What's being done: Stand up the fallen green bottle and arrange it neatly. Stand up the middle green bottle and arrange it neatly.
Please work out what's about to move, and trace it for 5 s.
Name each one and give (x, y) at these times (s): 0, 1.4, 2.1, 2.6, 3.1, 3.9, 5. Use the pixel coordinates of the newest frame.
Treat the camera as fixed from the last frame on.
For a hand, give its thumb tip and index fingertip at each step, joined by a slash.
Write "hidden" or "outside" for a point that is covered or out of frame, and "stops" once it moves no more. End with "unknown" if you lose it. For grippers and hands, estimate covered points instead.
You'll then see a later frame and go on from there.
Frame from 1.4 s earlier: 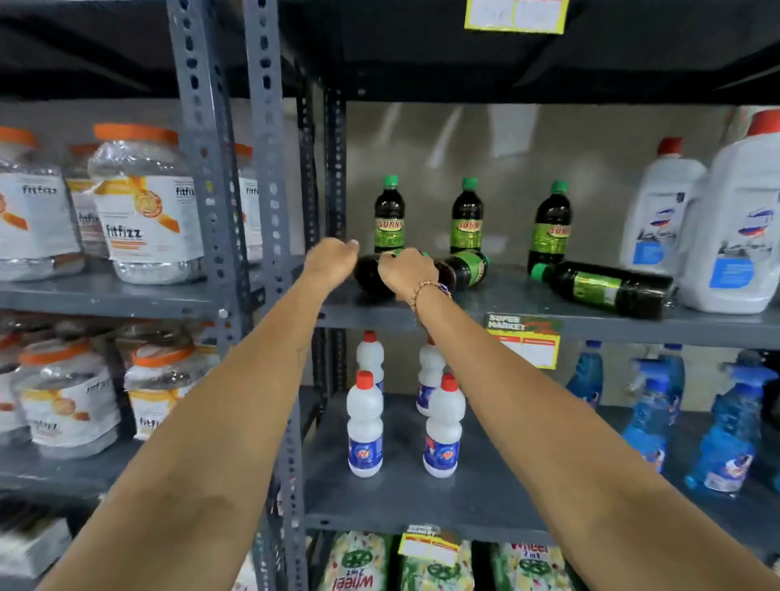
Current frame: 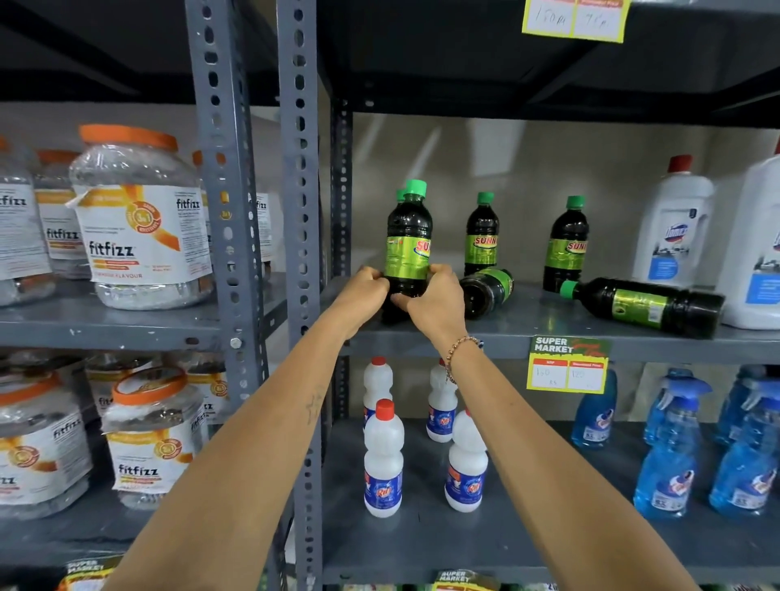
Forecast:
dark Sunny bottle with green cap: (486, 291) (486, 291) (486, 291) (486, 291) (486, 291) (486, 291) (501, 283)
left hand: (384, 282)/(387, 279) (385, 334)/(374, 325) (387, 334)/(376, 325) (385, 306)/(375, 313) (402, 307)/(400, 285) (402, 314)/(397, 283) (488, 334)/(469, 325)
right hand: (390, 296)/(423, 274) (394, 299)/(427, 269) (385, 302)/(418, 268) (388, 306)/(411, 280) (405, 299)/(407, 290) (408, 302)/(408, 290) (493, 267)/(504, 279)

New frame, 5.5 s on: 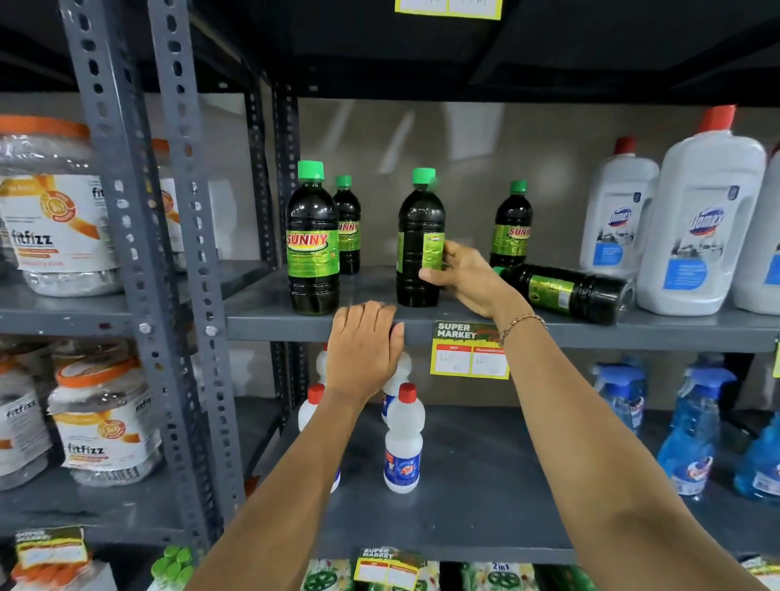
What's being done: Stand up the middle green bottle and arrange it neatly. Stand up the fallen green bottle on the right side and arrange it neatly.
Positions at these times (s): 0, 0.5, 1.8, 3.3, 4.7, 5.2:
dark Sunny bottle with green cap: (420, 242) (422, 242) (426, 244) (439, 244) stops
left hand: (393, 321)/(383, 311) (392, 320)/(381, 310) (394, 322)/(383, 314) (437, 305)/(425, 276) (439, 310)/(421, 279) (422, 293)/(400, 284)
right hand: (421, 281)/(419, 254) (417, 288)/(420, 260) (418, 301)/(437, 261) (439, 297)/(442, 276) (444, 302)/(442, 278) (465, 296)/(465, 275)

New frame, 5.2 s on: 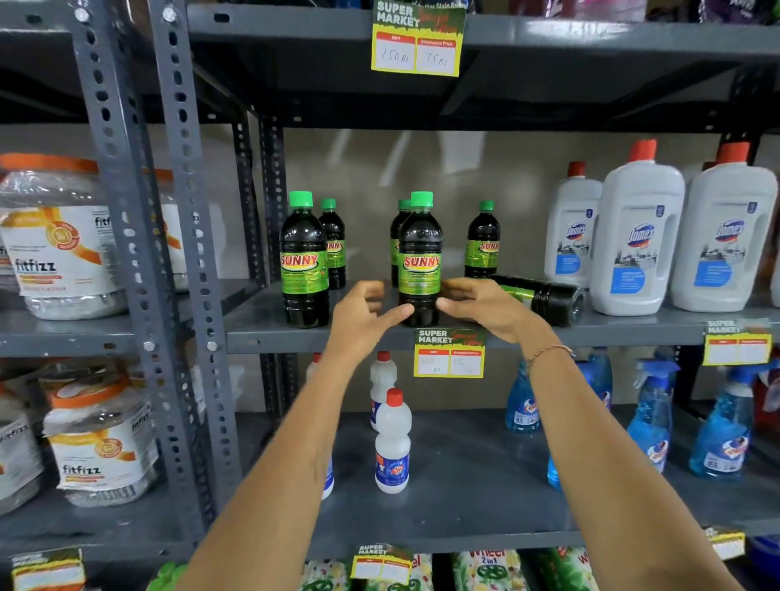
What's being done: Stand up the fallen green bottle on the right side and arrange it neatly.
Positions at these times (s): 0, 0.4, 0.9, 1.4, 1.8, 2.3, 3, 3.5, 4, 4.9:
dark Sunny bottle with green cap: (536, 299) (536, 299) (551, 299) (560, 260) (551, 259) (546, 259) (542, 260) (539, 260) stops
left hand: (403, 304)/(384, 297) (488, 324)/(483, 326) (501, 325)/(485, 322) (501, 326)/(485, 323) (504, 327)/(487, 323) (504, 327)/(488, 323) (503, 328)/(489, 323) (504, 327)/(489, 324) (506, 328)/(492, 323) (514, 304)/(503, 289)
right hand: (441, 306)/(441, 287) (538, 263)/(537, 260) (518, 316)/(546, 299) (524, 273)/(539, 276) (517, 285)/(521, 273) (514, 303)/(522, 279) (517, 302)/(527, 277) (513, 306)/(527, 277) (516, 313)/(524, 281) (523, 312)/(515, 286)

